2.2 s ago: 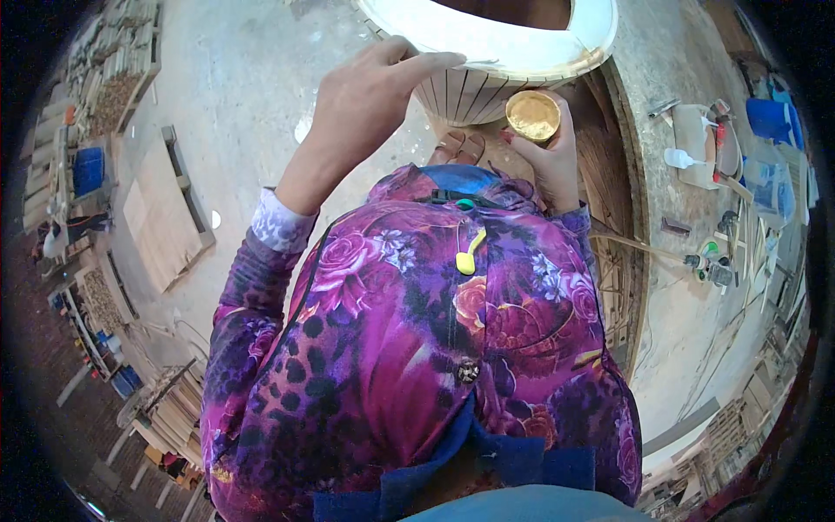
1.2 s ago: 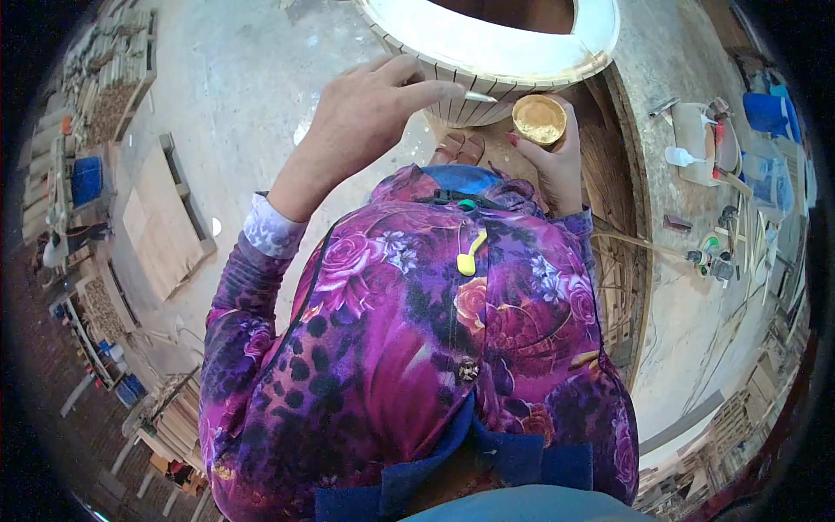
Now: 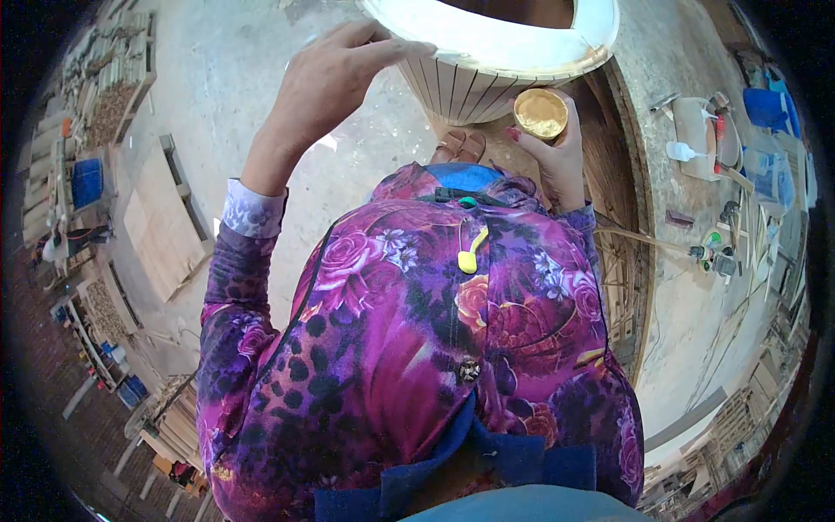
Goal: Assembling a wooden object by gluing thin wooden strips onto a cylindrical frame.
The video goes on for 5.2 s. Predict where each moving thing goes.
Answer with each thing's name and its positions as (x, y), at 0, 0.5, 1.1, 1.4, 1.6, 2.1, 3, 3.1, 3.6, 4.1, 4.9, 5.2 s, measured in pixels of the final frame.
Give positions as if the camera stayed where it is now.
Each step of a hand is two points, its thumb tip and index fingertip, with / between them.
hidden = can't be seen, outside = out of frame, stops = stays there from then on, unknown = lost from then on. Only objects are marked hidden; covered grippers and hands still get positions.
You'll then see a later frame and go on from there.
small cup of yellow putty: (540, 114) (545, 117) (548, 117) (545, 116) (544, 116) (547, 117) (548, 116) (547, 116) (549, 116) (544, 116) (536, 115) (573, 123)
pointed putty knife: (441, 55) (436, 56) (430, 49) (419, 68) (421, 56) (421, 65) (408, 50) (400, 62) (390, 28) (400, 45) (486, 98) (590, 117)
left hand: (376, 56)/(426, 45) (376, 57)/(423, 48) (367, 55)/(415, 45) (356, 60)/(404, 52) (358, 62)/(405, 54) (355, 69)/(405, 60) (350, 46)/(393, 38) (339, 48)/(380, 47) (332, 32)/(376, 25) (348, 58)/(381, 46) (458, 112)/(473, 95) (557, 124)/(582, 109)
right hand: (514, 132)/(537, 96) (516, 134)/(540, 99) (520, 133)/(541, 98) (517, 134)/(540, 97) (514, 134)/(537, 96) (515, 135)/(537, 99) (516, 133)/(540, 96) (517, 134)/(539, 97) (517, 132)/(541, 96) (515, 135)/(537, 98) (543, 136)/(556, 93) (599, 142)/(611, 106)

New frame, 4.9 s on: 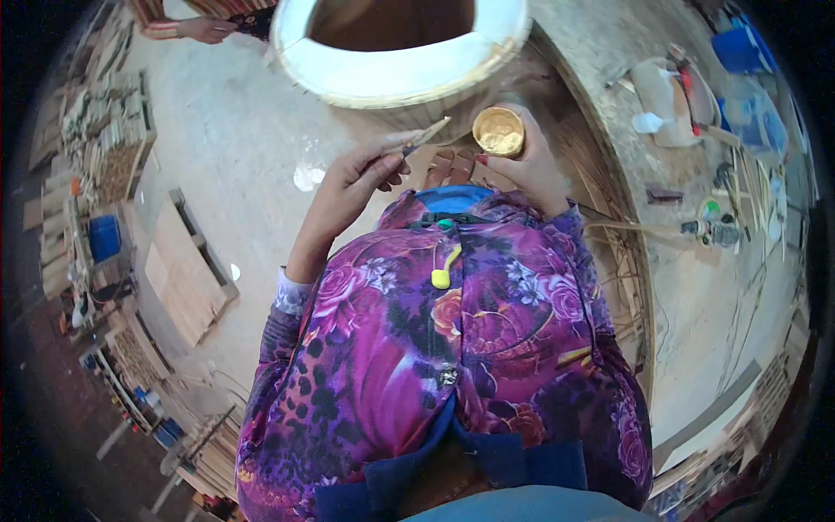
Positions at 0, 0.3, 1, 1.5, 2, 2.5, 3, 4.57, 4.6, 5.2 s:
small cup of yellow putty: (498, 132) (538, 130) (583, 143) (644, 151) (671, 170) stops
pointed putty knife: (420, 138) (531, 126) (628, 142) (663, 158) (686, 186) (671, 187) (660, 179) (609, 198) (607, 198) (580, 205)
thick wooden stick: hidden hidden hidden hidden hidden (746, 193) (779, 189) (724, 184) (726, 176) hidden
left hand: (396, 157)/(411, 137) (499, 142)/(521, 121) (595, 150)/(628, 137) (649, 161)/(666, 153) (677, 190)/(687, 184) (663, 189)/(675, 182) (645, 180)/(655, 173) (589, 217)/(601, 197) (586, 218)/(598, 198) (556, 229)/(568, 206)
right hand: (486, 157)/(494, 112) (552, 147)/(558, 107) (627, 166)/(624, 129) (681, 171)/(701, 157) (766, 211)/(772, 209) (748, 195)/(748, 195) (783, 186)/(780, 176) (729, 185)/(745, 182) (726, 185)/(741, 180) unknown

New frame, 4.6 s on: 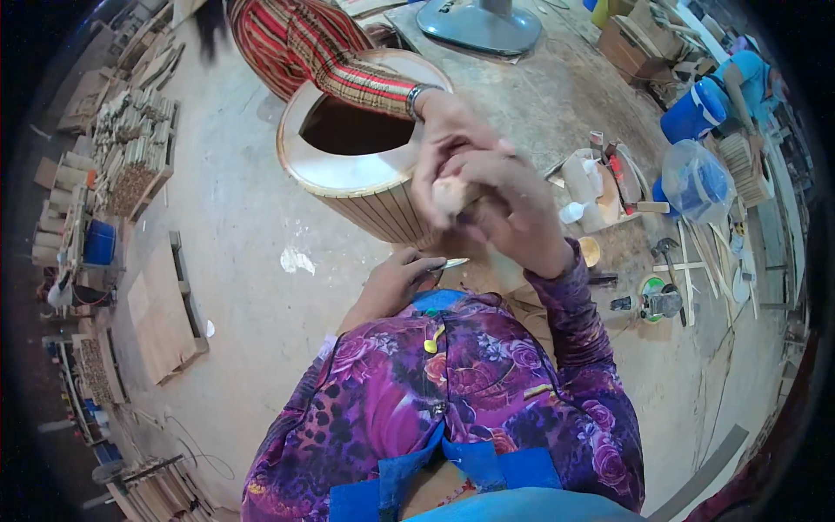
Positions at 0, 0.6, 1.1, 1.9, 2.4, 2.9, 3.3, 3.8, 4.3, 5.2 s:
pointed putty knife: (450, 264) (418, 269) (318, 298) (302, 290) (446, 241) (539, 217) (550, 241) (564, 238) (575, 249) (541, 249)
thick wooden stick: (454, 196) (358, 6) hidden hidden hidden hidden hidden hidden hidden hidden
left hand: (430, 281)/(440, 264) (398, 288)/(406, 270) (318, 323)/(312, 299) (291, 315)/(294, 290) (431, 256)/(440, 238) (531, 226)/(542, 214) (545, 243)/(550, 238) (567, 239)/(567, 233) (580, 205)/(580, 197) (518, 215)/(522, 208)
right hand: (475, 205)/(455, 190) (355, 13)/outside (210, 51)/(216, 41) (181, 53)/(177, 19) (476, 287)/(476, 278) (528, 319)/(530, 300) (556, 305)/(559, 292) (566, 296)/(567, 278) (569, 266)/(560, 256) (537, 253)/(530, 254)

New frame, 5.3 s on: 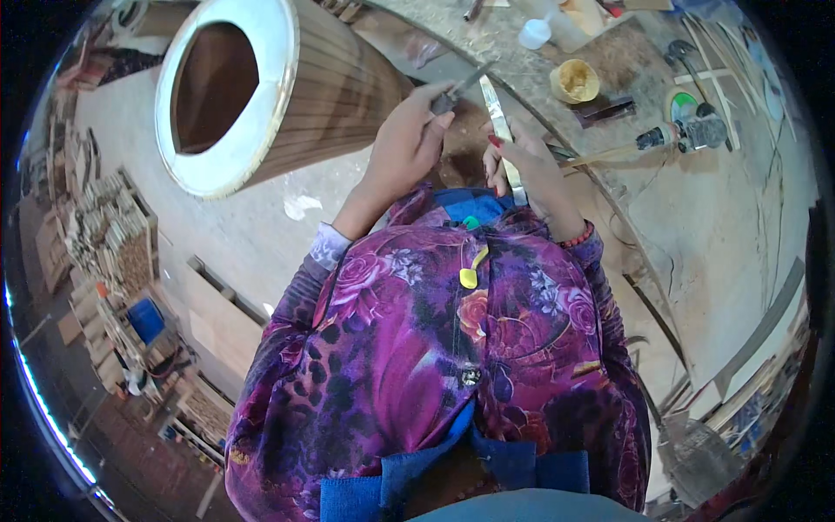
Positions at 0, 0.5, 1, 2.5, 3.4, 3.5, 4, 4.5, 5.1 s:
pointed putty knife: (500, 128) (487, 127) (488, 134) (482, 136) (488, 138) (485, 141) (483, 128) (490, 125) (479, 131)
flat metal scraper blade: (459, 89) (476, 118) (464, 111) (440, 96) (471, 127) (454, 109) (419, 88) (485, 118) (432, 89)
left hand: (444, 116)/(447, 88) (441, 139)/(454, 114) (435, 132)/(447, 115) (420, 125)/(425, 105) (439, 145)/(445, 123) (428, 135)/(431, 112) (403, 121)/(405, 101) (446, 137)/(455, 115) (411, 124)/(415, 103)
right hand: (495, 138)/(485, 137) (487, 143)/(480, 141) (486, 149)/(483, 151) (483, 156)/(479, 157) (490, 167)/(487, 161) (486, 166)/(484, 160) (489, 155)/(478, 152) (495, 146)/(494, 149) (487, 155)/(487, 156)

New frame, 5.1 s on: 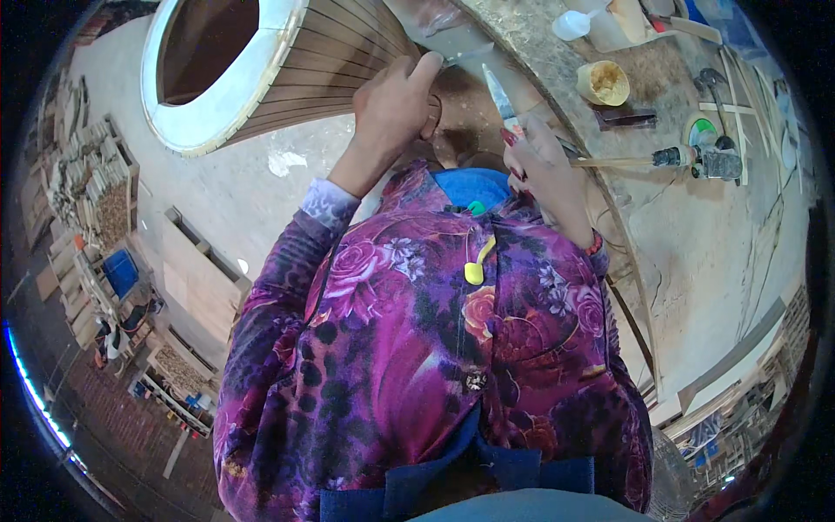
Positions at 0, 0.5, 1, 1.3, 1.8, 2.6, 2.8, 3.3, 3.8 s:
pointed putty knife: (506, 112) (513, 111) (500, 113) (535, 99) (552, 96) (609, 105) (647, 126) (668, 146) (656, 175)
flat metal scraper blade: (461, 56) (495, 95) (463, 65) (462, 43) (434, 26) hidden hidden hidden hidden
left hand: (429, 90)/(438, 68) (443, 106)/(458, 86) (431, 94)/(442, 75) (452, 60)/(449, 56) (425, 42)/(427, 59) unknown
right hand: (511, 140)/(510, 141) (519, 137)/(517, 138) (508, 142)/(505, 139) (534, 129)/(526, 130) (550, 130)/(546, 131) (606, 139)/(600, 139) (637, 161)/(631, 158) (664, 173)/(647, 172) (658, 179)/(645, 167)

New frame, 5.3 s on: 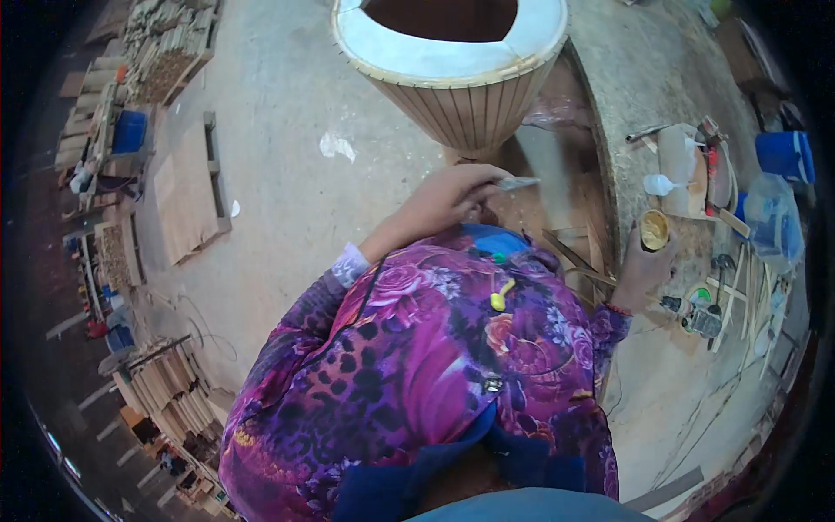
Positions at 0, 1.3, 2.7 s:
small cup of yellow putty: (654, 231) (455, 144) (495, 140)
pointed putty knife: (511, 184) (311, 116) (361, 83)
left hand: (495, 194)/(507, 180) (338, 138)/(345, 136) (333, 104)/(350, 85)
right hand: (638, 225)/(667, 229) (396, 164)/(404, 115) (440, 154)/(465, 106)

